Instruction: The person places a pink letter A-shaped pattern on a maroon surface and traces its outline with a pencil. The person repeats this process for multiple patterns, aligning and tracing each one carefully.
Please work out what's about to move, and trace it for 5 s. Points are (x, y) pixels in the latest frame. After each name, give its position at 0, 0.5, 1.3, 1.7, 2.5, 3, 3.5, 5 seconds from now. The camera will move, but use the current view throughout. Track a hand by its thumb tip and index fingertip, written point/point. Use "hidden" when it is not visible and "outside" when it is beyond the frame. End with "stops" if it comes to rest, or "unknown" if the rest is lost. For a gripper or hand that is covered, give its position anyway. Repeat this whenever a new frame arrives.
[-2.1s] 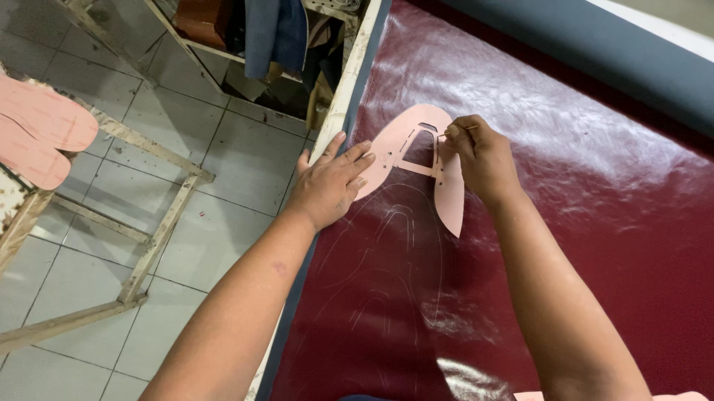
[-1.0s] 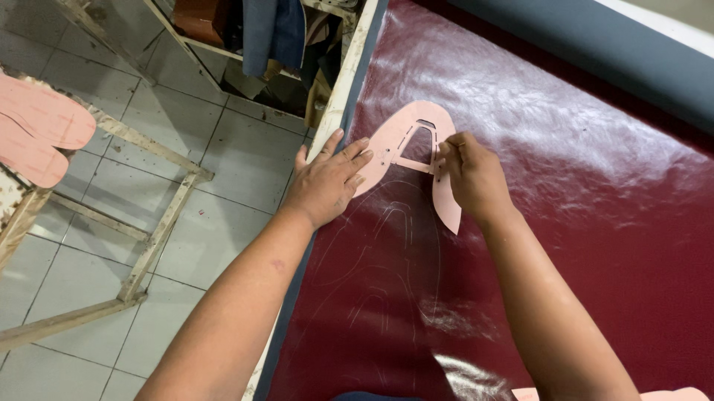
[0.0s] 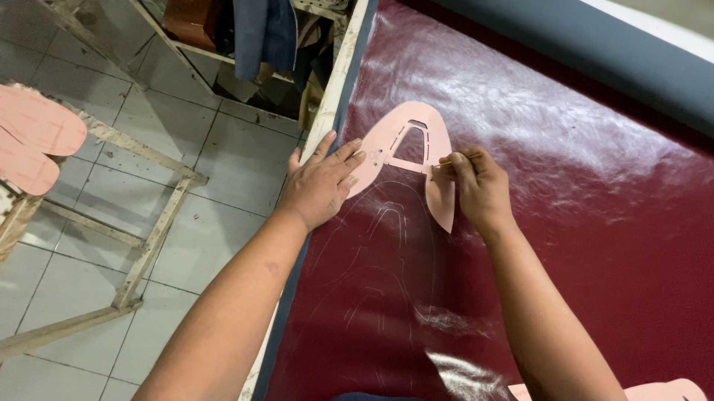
pink A-shaped pattern: hidden hidden hidden hidden hidden outside outside (530, 400)
thin yellow pencil: (453, 163) (451, 176) (396, 148) (390, 149) (390, 151) (508, 339) hidden outside
left hand: (353, 178)/(366, 156) (353, 179)/(364, 156) (353, 178)/(365, 155) (354, 179)/(363, 157) (355, 177)/(366, 153) (366, 202)/(364, 156) outside/(410, 387) outside
right hand: (453, 150)/(447, 152) (450, 172)/(449, 171) (404, 141)/(400, 141) (391, 144)/(391, 143) (394, 148)/(396, 148) (499, 343)/(503, 325) outside outside/(578, 396)

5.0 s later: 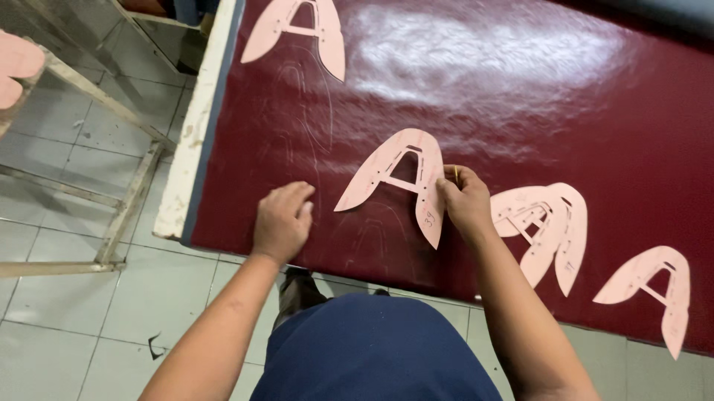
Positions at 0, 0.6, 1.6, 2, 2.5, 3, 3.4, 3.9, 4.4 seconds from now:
pink A-shaped pattern: (402, 178) (386, 171) (410, 148) (414, 161) (395, 163) (382, 179) stops
thin yellow pencil: (456, 174) (457, 195) (405, 205) (378, 211) (406, 218) (428, 223) stops
left hand: (308, 206)/(310, 188) (324, 217)/(321, 194) (324, 217)/(325, 193) (312, 213)/(316, 188) (325, 218)/(327, 187) (313, 220)/(323, 196) (311, 221)/(321, 203) (319, 220)/(321, 207) (305, 213)/(318, 201)
right hand: (440, 178)/(440, 169) (446, 195)/(449, 187) (429, 212)/(429, 170) (360, 226)/(381, 187) (420, 215)/(437, 203) (418, 230)/(424, 218) (420, 229)/(424, 211) stops

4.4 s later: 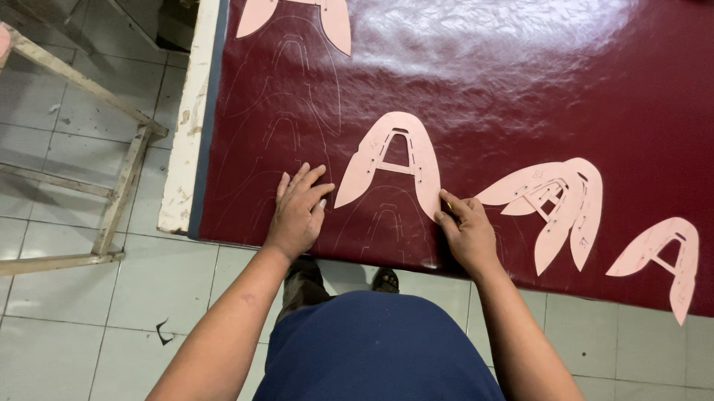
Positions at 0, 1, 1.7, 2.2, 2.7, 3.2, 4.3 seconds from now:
left hand: (321, 202)/(333, 189) (335, 209)/(338, 193) (335, 207)/(337, 193) (335, 207)/(338, 193) (331, 205)/(338, 193) (327, 204)/(337, 193) (335, 207)/(338, 192)

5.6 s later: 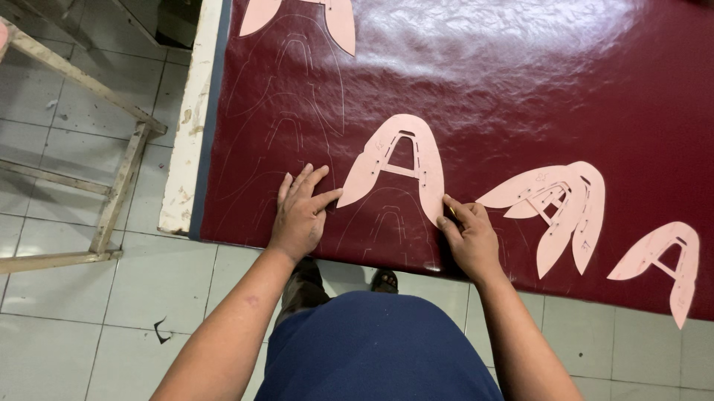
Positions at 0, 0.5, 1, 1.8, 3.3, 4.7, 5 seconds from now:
thin yellow pencil: (452, 209) (451, 209) (452, 209) (452, 209) hidden (337, 191) (360, 158)
left hand: (319, 205)/(341, 195) (320, 206)/(342, 195) (320, 206)/(342, 195) (324, 206)/(341, 194) (350, 202)/(355, 202) (412, 237)/(414, 197) (411, 237)/(416, 195)
right hand: (439, 220)/(445, 198) (439, 220)/(445, 198) (439, 219)/(445, 197) (439, 220)/(445, 197) (439, 219)/(445, 197) (331, 189)/(336, 189) (341, 176)/(342, 168)

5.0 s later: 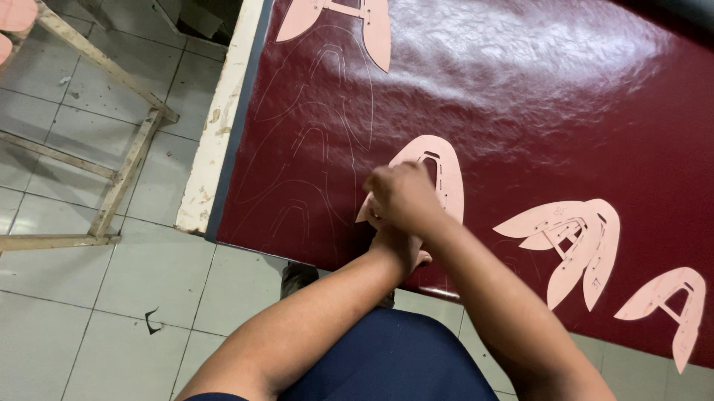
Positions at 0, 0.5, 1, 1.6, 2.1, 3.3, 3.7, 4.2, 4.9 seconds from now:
thin yellow pencil: (390, 179) (437, 125) (477, 206) (480, 259) (461, 228) (454, 186) (441, 152) (424, 185) (422, 185)
left hand: (429, 260)/(437, 218) (429, 259)/(444, 221) (430, 259)/(448, 219) (434, 261)/(449, 221) (433, 261)/(438, 200) (429, 261)/(433, 201) (430, 261)/(431, 202) (429, 259)/(430, 206) (429, 257)/(425, 209)
right hand: (369, 195)/(370, 186) (428, 119)/(433, 116) (478, 204)/(480, 202) (478, 260)/(478, 256) (459, 229)/(462, 225) (451, 182)/(454, 182) (437, 147)/(441, 145) (426, 183)/(426, 181) (421, 185)/(423, 181)

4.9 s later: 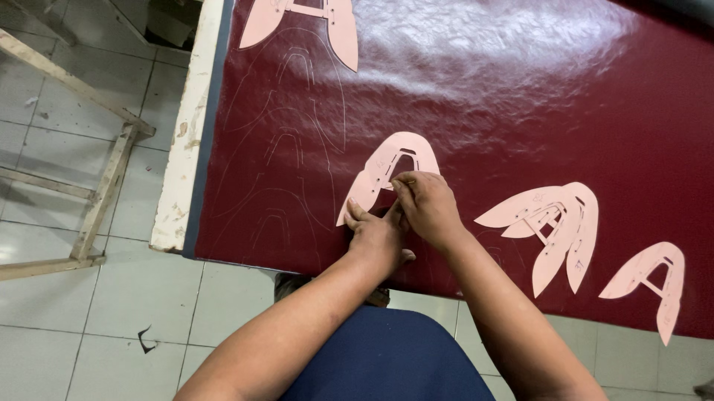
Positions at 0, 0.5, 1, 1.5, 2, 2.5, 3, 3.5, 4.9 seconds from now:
thin yellow pencil: (396, 185) (388, 190) (422, 149) (417, 147) (436, 157) (441, 172) (430, 168) (402, 160) (384, 183)
right hand: (395, 185)/(397, 181) (387, 195)/(388, 190) (420, 145)/(421, 143) (413, 140)/(414, 138) (430, 149)/(432, 148) (433, 170)/(435, 166) (428, 167)/(430, 164) (398, 157)/(400, 152) (380, 190)/(381, 183)

